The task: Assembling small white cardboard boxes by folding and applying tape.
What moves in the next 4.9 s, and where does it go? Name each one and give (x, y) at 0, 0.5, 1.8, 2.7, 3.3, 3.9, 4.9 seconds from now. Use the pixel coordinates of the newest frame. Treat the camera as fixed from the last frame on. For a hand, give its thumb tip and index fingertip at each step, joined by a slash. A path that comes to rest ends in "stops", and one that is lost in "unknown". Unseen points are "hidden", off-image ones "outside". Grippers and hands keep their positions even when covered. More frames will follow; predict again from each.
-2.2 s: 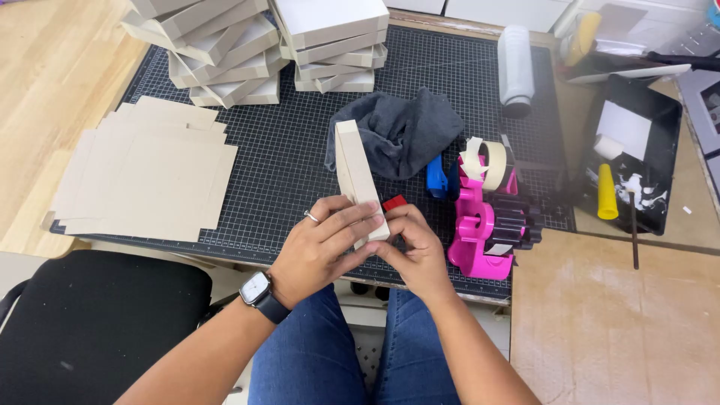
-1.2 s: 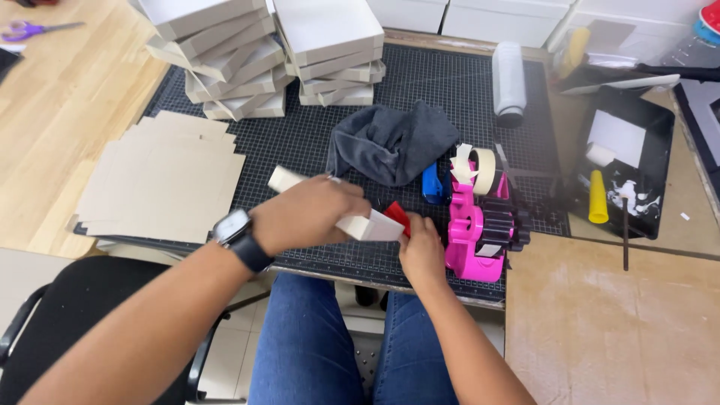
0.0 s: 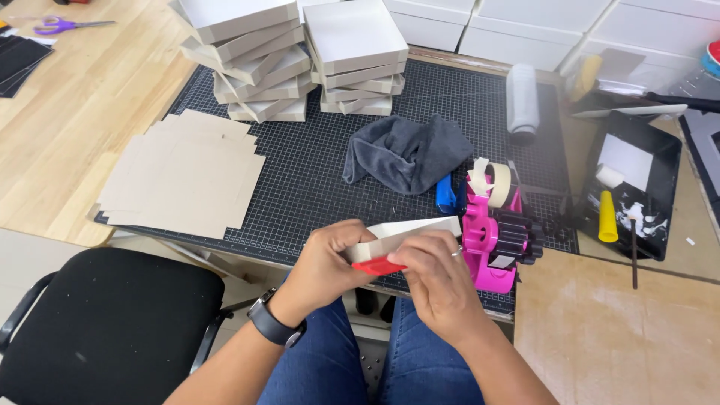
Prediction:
assembled white cardboard box: (403, 237) (410, 235) (377, 211) (334, 203) (329, 186) outside (365, 13)
red plastic scraper: (380, 266) (403, 277) (455, 233) (432, 248) (426, 232) (404, 244) (408, 240)
left hand: (390, 265)/(376, 262) (390, 264)/(384, 256) (411, 273)/(407, 269) (399, 260)/(403, 260) (387, 246)/(396, 243) (407, 40)/(425, 43) (221, 119)/(231, 102)
right hand: (407, 267)/(393, 255) (422, 276)/(413, 265) (452, 243)/(472, 211) (434, 259)/(446, 219) (427, 240)/(437, 210) (400, 253)/(411, 226) (405, 247)/(411, 232)

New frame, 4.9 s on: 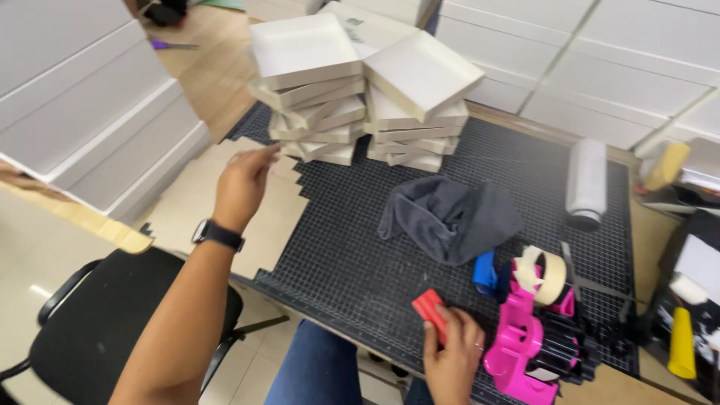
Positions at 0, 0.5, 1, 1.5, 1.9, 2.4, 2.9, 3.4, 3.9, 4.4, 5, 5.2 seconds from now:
red plastic scraper: (433, 314) (451, 311) (453, 314) (461, 325) stops
notched cardboard box blank: (231, 214) (231, 214) (231, 214) (231, 214) (219, 226) (238, 269) (389, 305) (418, 295) (443, 265) (440, 259) (417, 265) (405, 286)
left hand: (267, 162)/(279, 147) (269, 254)/(258, 226) (251, 291)/(242, 235) (240, 285)/(214, 229) (214, 277)/(169, 272) (197, 308)/(203, 281) (310, 326)/(324, 303) (353, 300)/(361, 267) (382, 266)/(392, 234) (373, 255)/(381, 222) (354, 251)/(338, 196) (343, 258)/(351, 225)
right hand: (429, 323)/(438, 308) (439, 321)/(449, 308) (410, 316)/(414, 304) (296, 217)/(312, 199) (283, 228)/(297, 217) (335, 296)/(357, 257) (444, 349)/(451, 331) (473, 348)/(483, 330) (501, 325)/(508, 310) (495, 322)/(513, 308) (506, 321)/(521, 282) (484, 377)/(502, 307)

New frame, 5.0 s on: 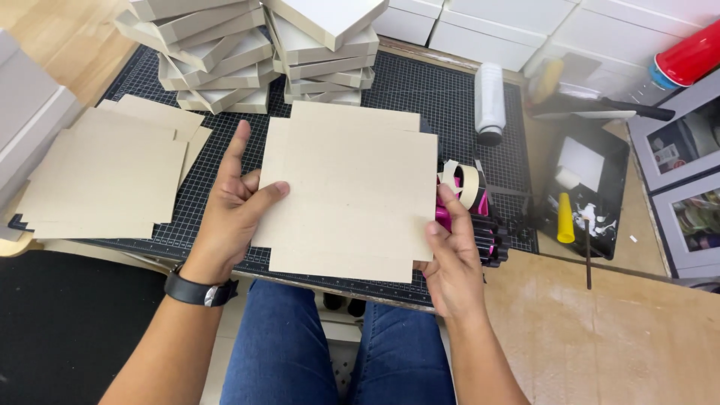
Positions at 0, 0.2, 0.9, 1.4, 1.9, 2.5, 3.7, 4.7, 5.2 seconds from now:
notched cardboard box blank: (347, 191) (338, 213) (343, 235) (332, 224) (325, 239) (324, 231) (315, 228) (317, 230) (321, 234)
long dark glue brush: (588, 253) (588, 253) (588, 253) (588, 253) (588, 253) (588, 253) (596, 240) (630, 252) (612, 285)
left hand: (281, 192)/(252, 137) (270, 200)/(273, 166) (291, 231)/(298, 213) (277, 223)/(280, 210) (290, 230)/(254, 176) (346, 223)/(369, 219) (346, 236)/(368, 210) (360, 231)/(365, 216) (369, 228)/(349, 234)
right hand: (432, 223)/(441, 188) (420, 275)/(428, 212) (393, 250)/(395, 220) (378, 233)/(386, 213) (367, 248)/(371, 234) (372, 243)/(377, 227) (595, 243)/(617, 242) (627, 243)/(622, 240) (619, 277)/(604, 270)

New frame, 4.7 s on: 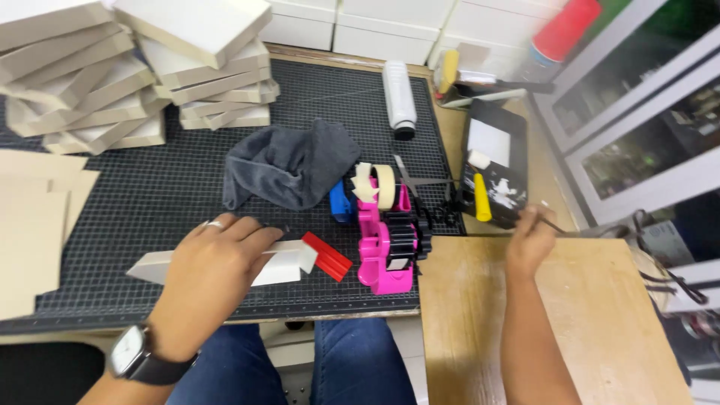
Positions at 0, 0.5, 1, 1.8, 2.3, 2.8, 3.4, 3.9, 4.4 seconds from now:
long dark glue brush: (540, 218) (517, 257) (414, 282) (417, 279) (427, 283) (432, 282) (426, 274) (434, 277) (543, 226)
left hand: (272, 254)/(275, 238) (281, 249)/(261, 259) (288, 253)/(264, 259) (286, 252)/(262, 262) (287, 253)/(261, 263) (287, 251)/(262, 262) (287, 253)/(263, 262) (286, 251)/(261, 263) (283, 252)/(267, 253)
right hand: (535, 210)/(532, 208) (520, 249)/(507, 245) (402, 277)/(392, 271) (405, 273)/(394, 268) (415, 276)/(404, 275) (418, 274)/(408, 275) (416, 268)/(404, 266) (425, 270)/(413, 270) (535, 216)/(533, 215)

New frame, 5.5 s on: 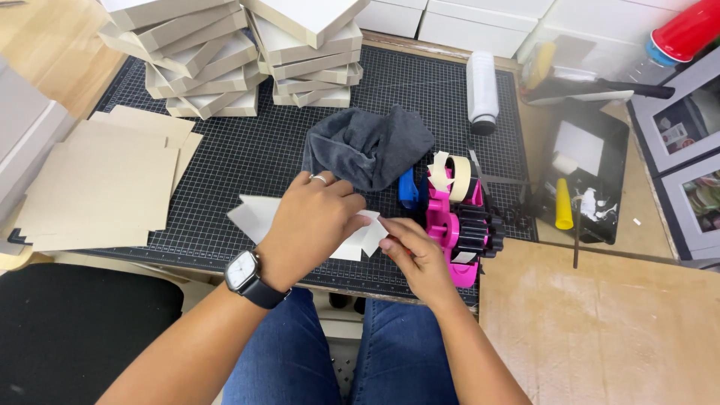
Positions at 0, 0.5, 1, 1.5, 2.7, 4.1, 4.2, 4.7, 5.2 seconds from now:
notched cardboard box blank: (308, 225) (308, 224) (309, 222) (311, 211) (318, 201) stops
left hand: (362, 217)/(360, 209) (378, 233)/(364, 215) (367, 227)/(372, 223) (365, 218)/(375, 210) (377, 228)/(383, 202) (368, 237)/(367, 203) (367, 233)/(368, 202) stops
right hand: (383, 241)/(377, 220) (377, 245)/(375, 218) (371, 249)/(375, 222) (363, 237)/(373, 214) (367, 231)/(376, 209) (368, 232)/(376, 207) (368, 232)/(376, 207) (443, 249)/(443, 231) (506, 208)/(490, 209)

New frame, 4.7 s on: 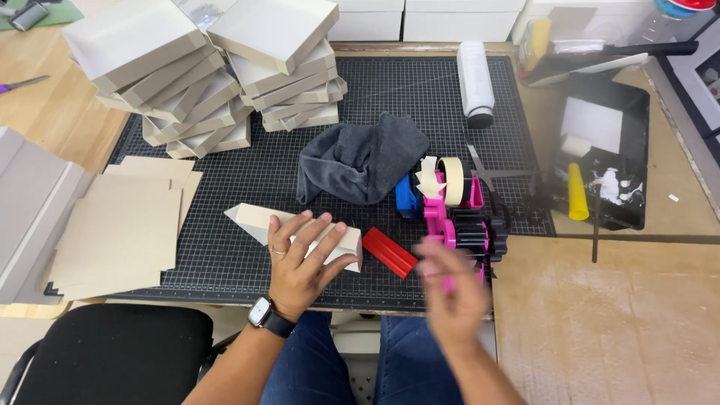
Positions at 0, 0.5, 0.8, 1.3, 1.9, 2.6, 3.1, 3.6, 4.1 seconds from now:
small piece of masking tape: hidden hidden (467, 238) (464, 236) (377, 244) (353, 238) stops
right hand: (428, 267)/(425, 249) (501, 211)/(487, 214) (486, 203)/(482, 212) (468, 238)/(480, 241) (382, 243)/(382, 197) (358, 231)/(359, 192) (358, 233)/(360, 192) (353, 236)/(359, 197) (357, 242)/(351, 227)

